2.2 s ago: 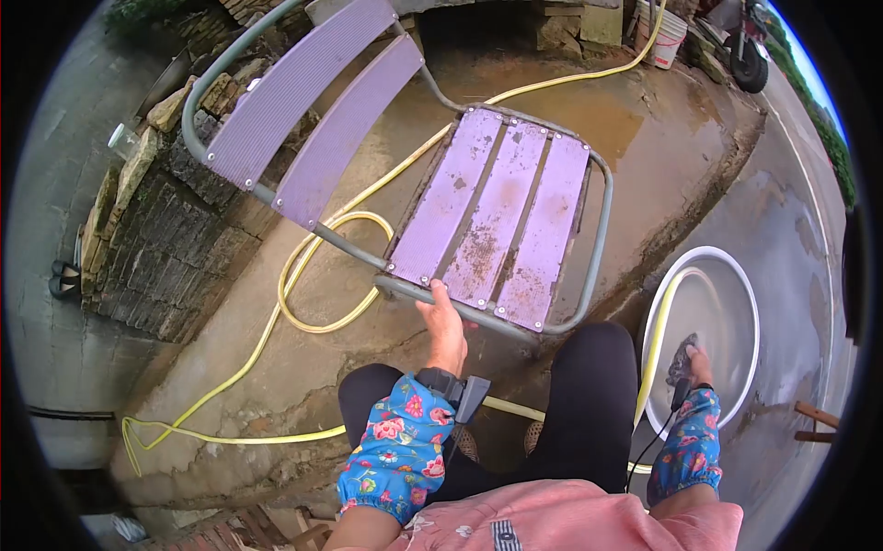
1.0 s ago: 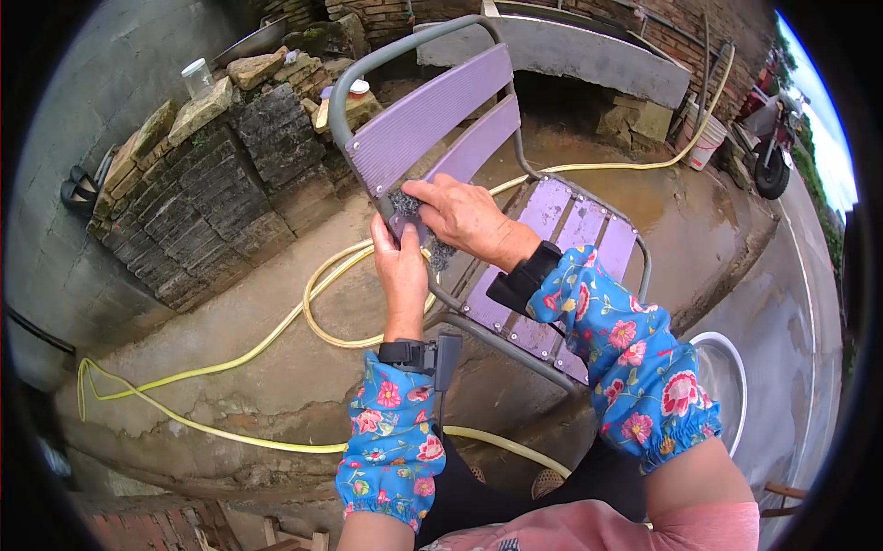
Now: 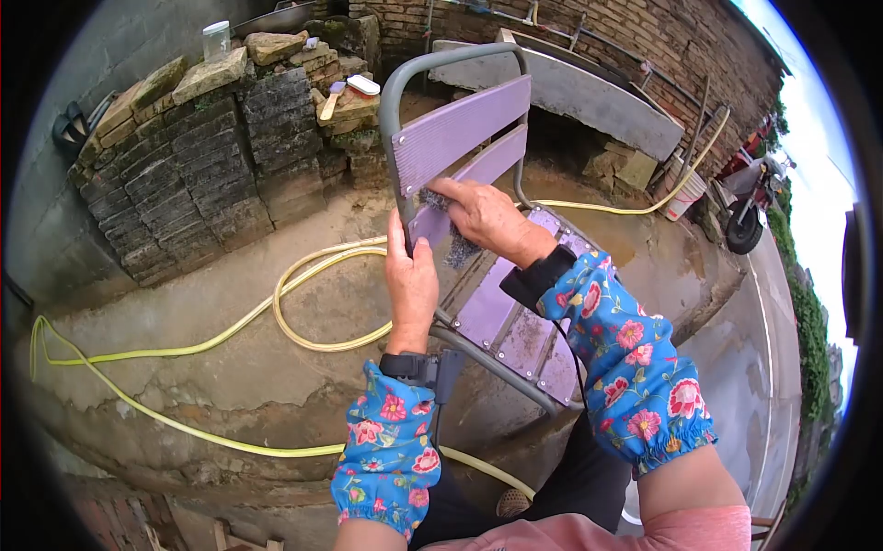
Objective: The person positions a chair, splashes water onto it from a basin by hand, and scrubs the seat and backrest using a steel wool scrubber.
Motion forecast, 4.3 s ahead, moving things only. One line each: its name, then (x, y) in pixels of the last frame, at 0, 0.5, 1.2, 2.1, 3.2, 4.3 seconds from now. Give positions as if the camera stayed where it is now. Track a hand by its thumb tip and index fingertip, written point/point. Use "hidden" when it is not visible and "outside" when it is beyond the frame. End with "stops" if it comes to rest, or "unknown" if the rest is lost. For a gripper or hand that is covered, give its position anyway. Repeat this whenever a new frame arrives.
purple slatted metal chair: (490, 241) (486, 247) (490, 234) (491, 218) (492, 204) (487, 224)
steel wool scrubber: (444, 214) (447, 207) (446, 200) (481, 171) (506, 152) (467, 183)
left hand: (421, 237)/(398, 206) (424, 244)/(401, 209) (425, 231)/(407, 212) (423, 233)/(401, 215) (424, 230)/(401, 218) (410, 231)/(401, 223)
right hand: (459, 205)/(438, 185) (464, 210)/(440, 193) (474, 197)/(451, 175) (495, 170)/(477, 149) (521, 146)/(501, 127) (487, 179)/(467, 158)

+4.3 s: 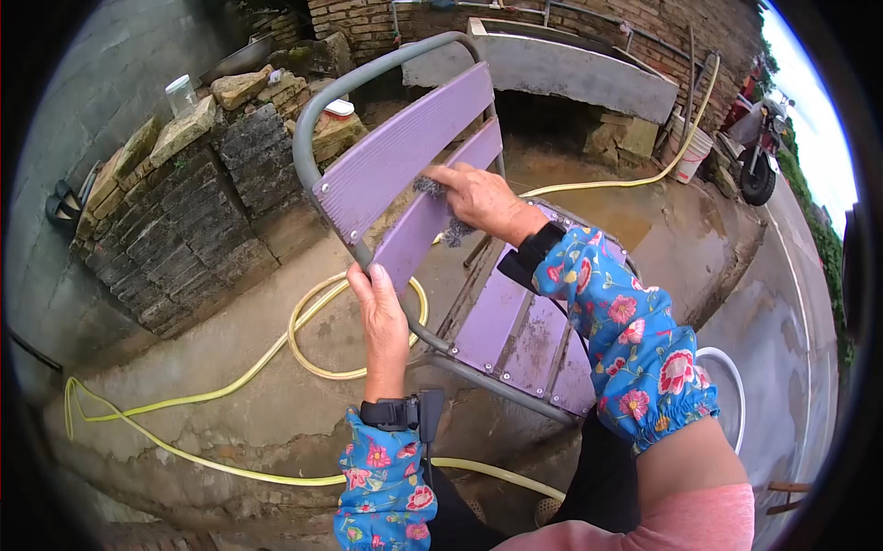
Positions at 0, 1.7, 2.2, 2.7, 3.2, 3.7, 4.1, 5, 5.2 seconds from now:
purple slatted metal chair: (462, 241) (494, 253) (486, 261) (478, 257) (475, 235) (466, 235) (467, 232) (465, 221) (473, 221)
steel wool scrubber: (437, 197) (682, 440) (679, 319) (425, 296) (478, 176) (459, 178) (474, 164) (492, 141) (459, 190)
left hand: (374, 268)/(371, 257) (367, 263)/(364, 257) (360, 271)/(387, 255) (365, 274)/(384, 253) (384, 267)/(378, 264) (394, 272)/(364, 266) (395, 273)/(366, 267) (385, 274)/(359, 273) (386, 275)/(357, 274)
right hand: (458, 188)/(433, 169) (686, 431)/(694, 419) (680, 321)/(676, 296) (432, 289)/(428, 265) (474, 182)/(478, 166) (462, 185)/(463, 168) (475, 170)/(477, 153) (495, 142)/(498, 135) (470, 181)/(472, 164)

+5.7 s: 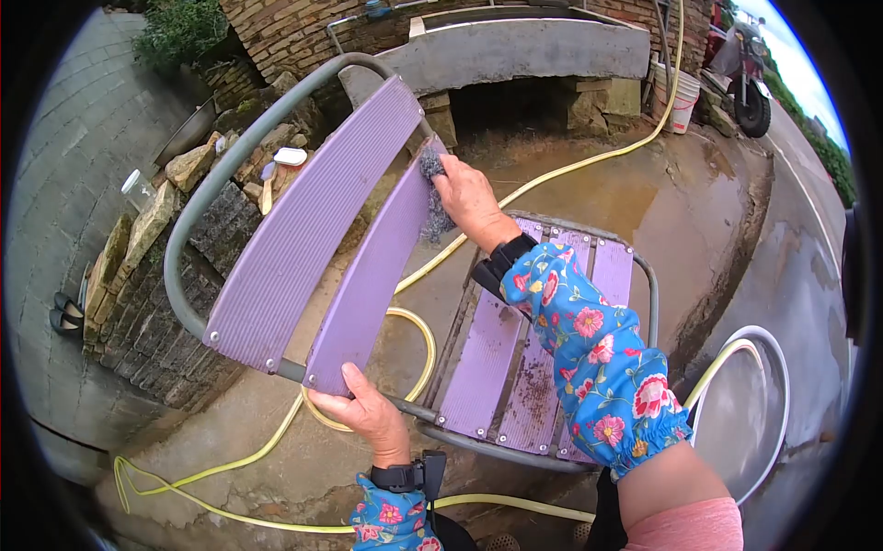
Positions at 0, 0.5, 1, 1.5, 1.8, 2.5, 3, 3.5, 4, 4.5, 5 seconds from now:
purple slatted metal chair: (432, 275) (424, 274) (426, 281) (426, 279) (431, 278) (438, 289) (437, 299) (425, 326) (391, 354) (387, 357) (393, 349)
steel wool scrubber: (435, 179) (437, 165) (442, 169) (440, 197) (444, 182) (417, 279) (725, 414) (710, 288) (327, 205) (253, 342) (254, 286)
left hand: (346, 368)/(319, 368) (344, 367)/(322, 367) (346, 367)/(321, 366) (346, 366)/(319, 364) (348, 365)/(318, 365) (347, 364)/(324, 363) (349, 364)/(327, 363) (302, 367)/(286, 348) (272, 359)/(273, 329) (265, 366)/(266, 326) (238, 349)/(251, 314)
right hand: (438, 175)/(443, 162) (440, 144)/(442, 127) (448, 151)/(450, 138) (444, 176)/(449, 165) (448, 165)/(449, 163) (425, 260)/(422, 230) (729, 398)/(732, 383) (711, 284)/(701, 249) (315, 200)/(305, 174) (271, 316)/(249, 297) (275, 271)/(249, 245)

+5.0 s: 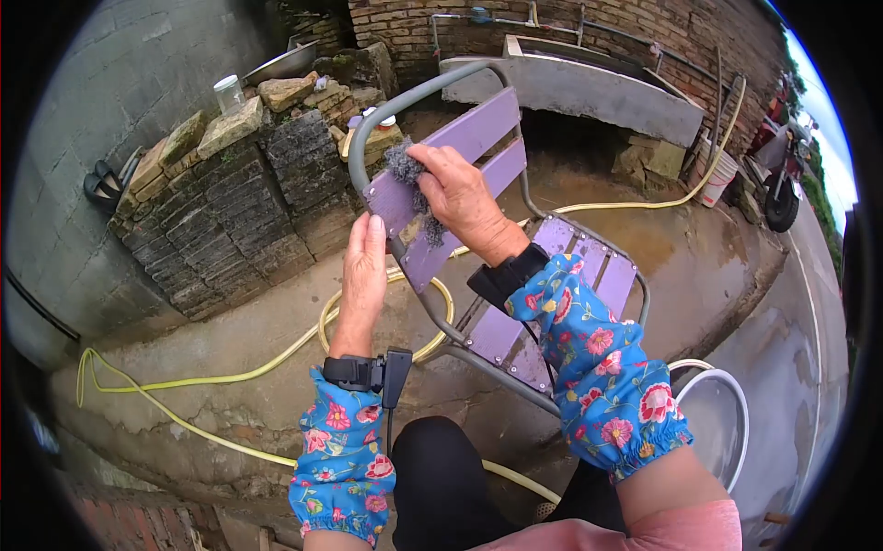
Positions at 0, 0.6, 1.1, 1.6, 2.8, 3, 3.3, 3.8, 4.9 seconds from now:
purple slatted metal chair: (486, 251) (480, 245) (472, 255) (467, 256) (469, 213) (468, 207) (464, 202) (471, 201) (485, 223)
steel wool scrubber: (411, 176) (459, 151) (412, 191) (404, 188) (506, 122) (492, 137) (509, 119) (501, 121) (499, 121)
left hand: (375, 215)/(378, 202) (387, 196)/(370, 190) (386, 198)/(367, 191) (386, 200)/(368, 191) (386, 202)/(371, 196) (387, 203)/(373, 197) (385, 203)/(371, 195) (386, 201)/(370, 192) (390, 204)/(351, 192)
right hand: (431, 172)/(422, 148) (442, 132)/(424, 127) (417, 162)/(398, 154) (414, 172)/(388, 160) (511, 99)/(498, 89) (498, 113)/(479, 100) (512, 98)/(498, 85) (507, 104)/(492, 88) (508, 106)/(496, 89)

